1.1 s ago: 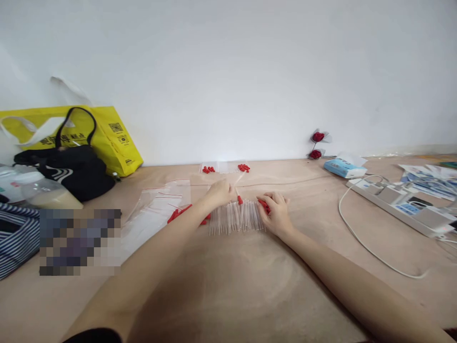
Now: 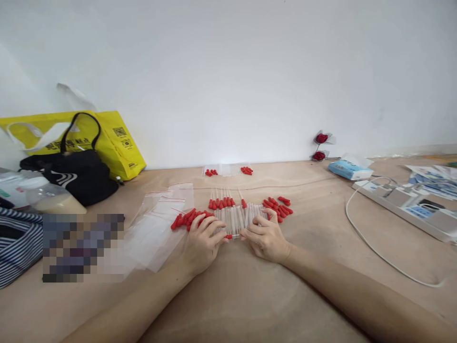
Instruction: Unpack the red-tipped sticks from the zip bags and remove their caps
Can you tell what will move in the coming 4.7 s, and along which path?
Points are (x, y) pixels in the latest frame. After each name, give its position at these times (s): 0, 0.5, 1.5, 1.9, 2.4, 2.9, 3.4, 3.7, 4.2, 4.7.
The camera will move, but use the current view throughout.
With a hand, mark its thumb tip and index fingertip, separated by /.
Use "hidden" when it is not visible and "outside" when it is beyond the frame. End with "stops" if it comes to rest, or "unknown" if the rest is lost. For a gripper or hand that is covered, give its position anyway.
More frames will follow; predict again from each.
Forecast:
red rubber cap: (228, 237) (228, 237) (165, 218) (169, 223) stops
clear dropper stick: (237, 236) (237, 236) (226, 214) (222, 221) hidden hidden hidden hidden hidden hidden
red rubber cap: (211, 205) (211, 205) (211, 205) (211, 205) (211, 205) (211, 205) (227, 233) (229, 235) (230, 240) (213, 223)
clear dropper stick: (211, 194) (211, 194) (211, 194) (211, 194) (212, 193) (213, 192) (238, 233) (237, 234) (238, 240) (248, 220)
left hand: (226, 235)/(227, 238) (222, 234)/(229, 238) (168, 219)/(164, 218) (166, 213)/(160, 219) (212, 201)/(205, 205) (214, 197)/(210, 200) (222, 233)/(221, 236) (228, 235)/(232, 227) (226, 239)/(230, 242) (208, 227)/(216, 219)
right hand: (244, 236)/(241, 235) (245, 236)/(242, 235) (234, 222)/(224, 216) (223, 225)/(224, 226) (264, 223)/(259, 222) (264, 221)/(260, 220) (242, 235)/(236, 226) (241, 233)/(236, 232) (241, 239)/(241, 240) (256, 226)/(248, 220)

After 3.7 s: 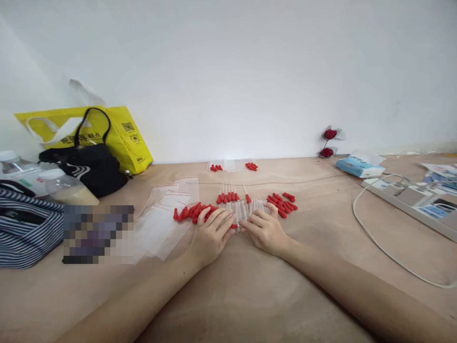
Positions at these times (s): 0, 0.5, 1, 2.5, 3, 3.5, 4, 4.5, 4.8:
red rubber cap: (233, 227) (234, 232) (218, 215) hidden hidden hidden hidden hidden hidden
clear dropper stick: (241, 227) (242, 232) (252, 213) hidden hidden hidden hidden hidden hidden
red rubber cap: (218, 199) (218, 199) (218, 199) hidden (234, 228) (236, 232) (234, 234) (185, 200) (177, 205)
clear dropper stick: (220, 189) (220, 189) (220, 189) (220, 187) (243, 227) (242, 232) (240, 233) (261, 199) (263, 209)
left hand: (232, 228)/(236, 220) (230, 231)/(234, 235) (213, 220)/(220, 212) (220, 191)/(217, 192) (229, 230)/(229, 229) (233, 232)/(237, 231) (229, 232)/(233, 235) (187, 204)/(186, 195) (188, 204)/(184, 201)
right hand: (244, 227)/(240, 225) (245, 232)/(244, 233) (260, 220)/(251, 214) (262, 207)/(258, 206) (249, 232)/(242, 221) (249, 231)/(240, 231) (250, 232)/(243, 232) (267, 210)/(258, 201) (265, 208)/(258, 209)

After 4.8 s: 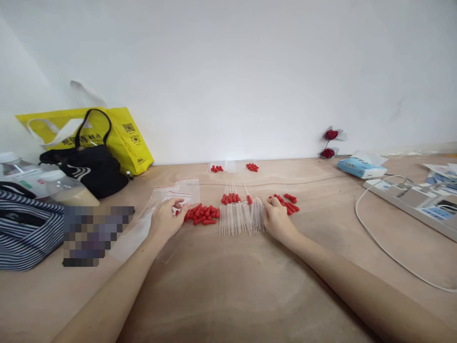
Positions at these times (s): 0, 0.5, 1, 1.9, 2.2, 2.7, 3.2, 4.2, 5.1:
red rubber cap: (224, 200) (224, 200) (228, 210) (236, 231) (235, 234) (235, 236) (234, 237) (176, 217) hidden
clear dropper stick: (225, 190) (225, 190) (224, 183) (242, 231) (242, 234) (241, 235) (241, 237) (240, 210) hidden
red rubber cap: hidden hidden (226, 200) (226, 200) (226, 200) (226, 200) (226, 200) (226, 200) (228, 210)
clear dropper stick: hidden hidden (227, 190) (227, 190) (227, 190) (227, 190) (227, 190) (227, 190) (236, 205)
left hand: (189, 205)/(185, 202) (226, 195)/(221, 199) (227, 190)/(224, 192) (233, 232)/(239, 228) (230, 232)/(236, 232) (225, 235)/(234, 237) (224, 238)/(234, 237) (188, 222)/(181, 222) unknown
right hand: (266, 209)/(260, 210) (257, 210)/(256, 205) (268, 206)/(267, 204) (245, 232)/(241, 229) (248, 233)/(243, 232) (248, 235)/(243, 235) (248, 238)/(241, 237) (248, 213)/(240, 212) (265, 216)/(259, 215)

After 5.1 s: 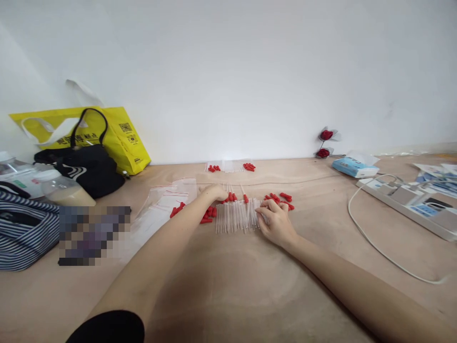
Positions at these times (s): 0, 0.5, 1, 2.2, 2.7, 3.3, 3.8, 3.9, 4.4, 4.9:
red rubber cap: (224, 209) (225, 215) (230, 228) (189, 203) (166, 210) hidden hidden hidden hidden hidden
clear dropper stick: (232, 203) (238, 213) (238, 227) (262, 204) (263, 210) hidden hidden hidden hidden hidden
red rubber cap: hidden (226, 197) (226, 197) (226, 197) (226, 197) (226, 197) (222, 187) (222, 185) (235, 222) (235, 229)
clear dropper stick: hidden (226, 188) (226, 188) (226, 188) (226, 188) (226, 188) (228, 177) (228, 175) (243, 223) (242, 229)
right hand: (261, 214)/(255, 214) (251, 221)/(247, 210) (248, 226)/(235, 226) (266, 210)/(258, 203) (266, 209)/(259, 206) (271, 204)/(268, 201) (274, 203)/(270, 200) (273, 204)/(269, 199) (249, 222)/(244, 218) (249, 229)/(246, 228)

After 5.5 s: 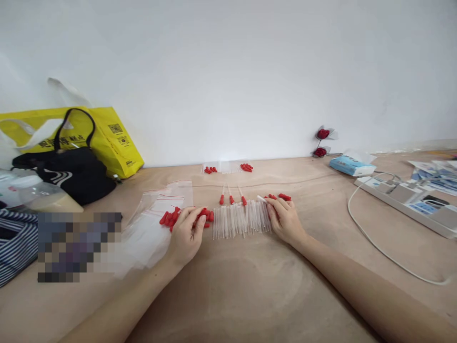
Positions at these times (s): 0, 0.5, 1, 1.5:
red rubber cap: (202, 212) (157, 211) (157, 223) (157, 223)
clear dropper stick: (263, 199) (235, 210) (227, 230) (226, 234)
left hand: (204, 216)/(208, 210) (162, 214)/(158, 211) unknown
right hand: (269, 208)/(262, 202) (238, 211)/(232, 211) (229, 221)/(229, 220) (257, 213)/(255, 214)

